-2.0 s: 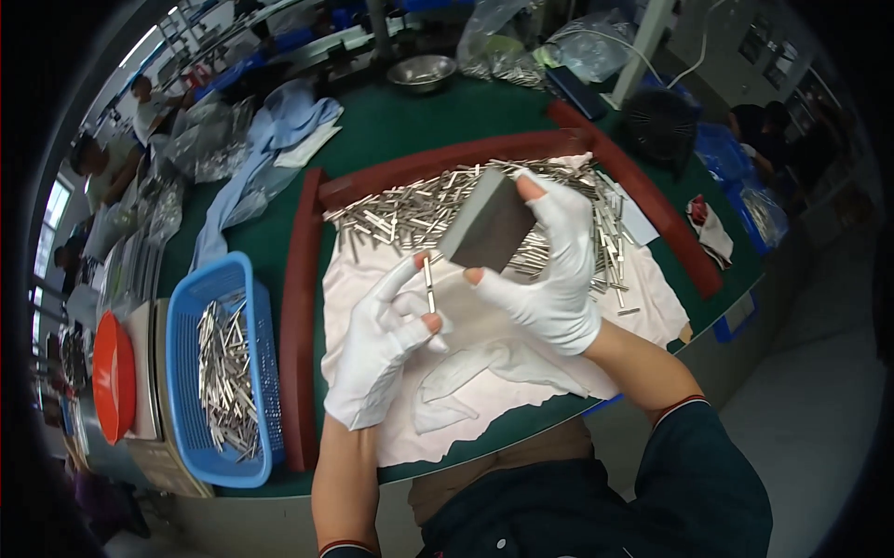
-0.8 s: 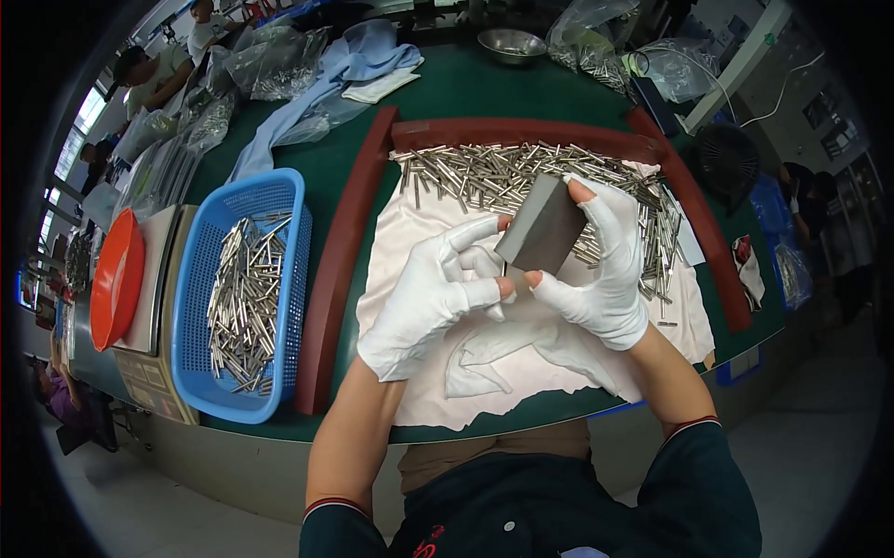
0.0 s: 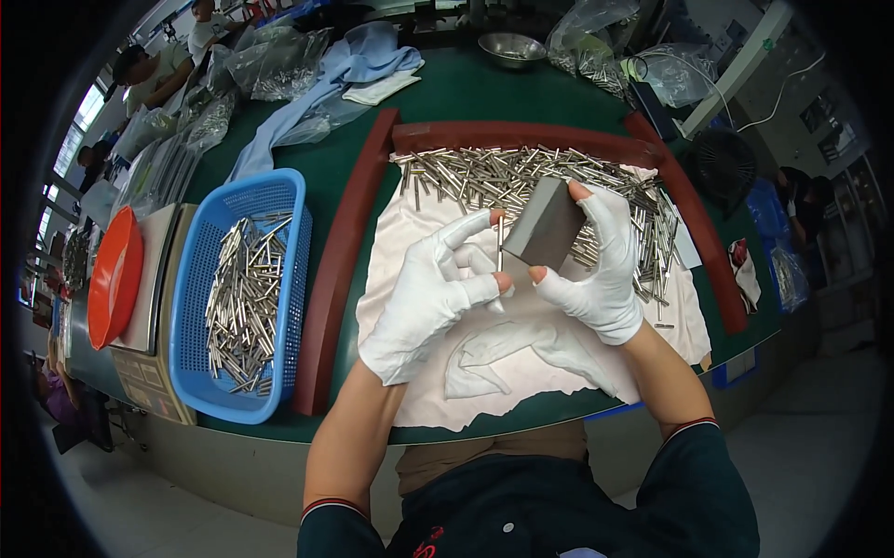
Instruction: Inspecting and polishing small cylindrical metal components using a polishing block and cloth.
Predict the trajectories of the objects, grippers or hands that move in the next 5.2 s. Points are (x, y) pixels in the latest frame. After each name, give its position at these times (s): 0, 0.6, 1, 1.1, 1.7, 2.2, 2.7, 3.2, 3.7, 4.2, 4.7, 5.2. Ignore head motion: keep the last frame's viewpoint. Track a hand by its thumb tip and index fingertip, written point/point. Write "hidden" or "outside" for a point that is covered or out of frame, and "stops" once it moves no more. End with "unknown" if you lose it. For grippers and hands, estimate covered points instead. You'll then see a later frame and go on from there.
small metal cylinder: (500, 246) (503, 244) (508, 247) (500, 239) (508, 247) (516, 254) (513, 254) (502, 237) (506, 241) (508, 247) (503, 240) (511, 249)
left hand: (509, 285)/(497, 220) (511, 277)/(500, 216) (514, 283)/(502, 220) (506, 282)/(496, 217) (514, 288)/(502, 217) (523, 293)/(514, 220) (515, 297)/(510, 223) (508, 280)/(498, 208) (516, 282)/(507, 216) (514, 285)/(516, 233) (504, 272)/(501, 214) (505, 276)/(511, 230)
right hand: (529, 270)/(571, 183) (531, 264)/(587, 191) (528, 270)/(594, 197) (532, 271)/(601, 196) (526, 276)/(594, 200) (528, 276)/(593, 191) (533, 276)/(581, 192) (536, 266)/(577, 181) (530, 271)/(583, 183) (524, 270)/(576, 180) (535, 268)/(592, 183) (525, 269)/(586, 188)

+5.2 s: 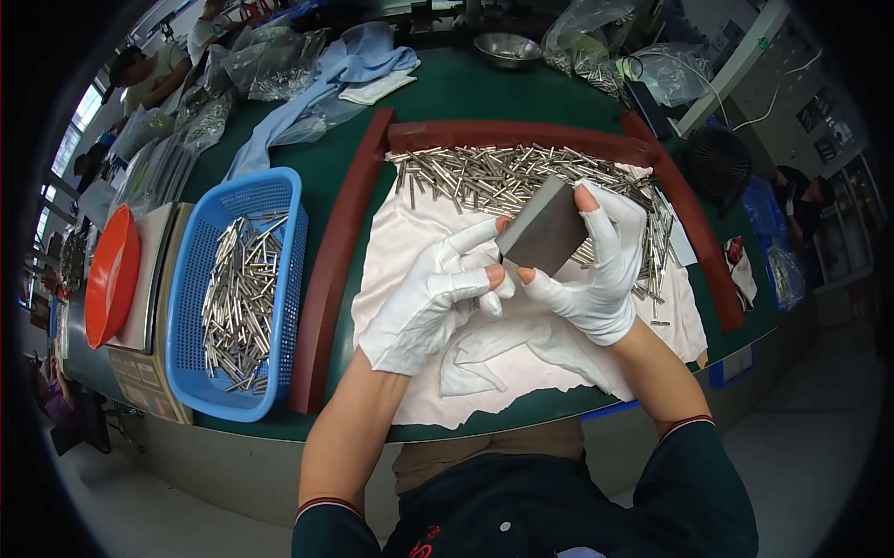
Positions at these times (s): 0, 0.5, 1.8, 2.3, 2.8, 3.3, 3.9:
gray polishing block: (543, 229) (553, 219) (555, 215) (540, 221) (533, 227) (548, 217) (531, 225)
small metal cylinder: (501, 247) (487, 234) (493, 237) (505, 251) (495, 242) (484, 232) (495, 255)
left hand: (495, 274)/(502, 228) (482, 267)/(484, 212) (490, 272)/(490, 212) (498, 278)/(492, 220) (504, 286)/(503, 237) (480, 270)/(480, 207) (496, 279)/(497, 227)
right hand: (516, 267)/(574, 184) (530, 255)/(585, 174) (531, 254)/(588, 172) (518, 264)/(566, 176) (514, 268)/(554, 180) (528, 259)/(578, 174) (516, 269)/(561, 179)

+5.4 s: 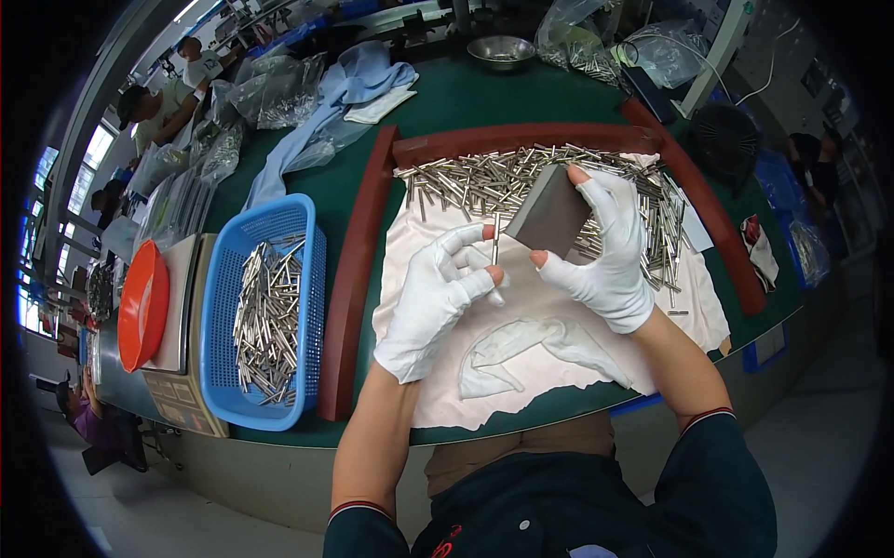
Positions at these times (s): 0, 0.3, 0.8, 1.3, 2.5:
gray polishing block: (548, 213) (538, 224) (542, 215) (535, 220) (523, 226)
small metal cylinder: (496, 240) (508, 256) (498, 248) (505, 257) (505, 263)
left hand: (498, 275)/(486, 231) (508, 281)/(497, 229) (508, 284)/(492, 218) (513, 287)/(497, 223) (511, 278)/(492, 218)
right hand: (534, 256)/(570, 170) (528, 270)/(554, 180) (529, 264)/(563, 170) (526, 271)/(551, 177) (524, 268)/(545, 180)

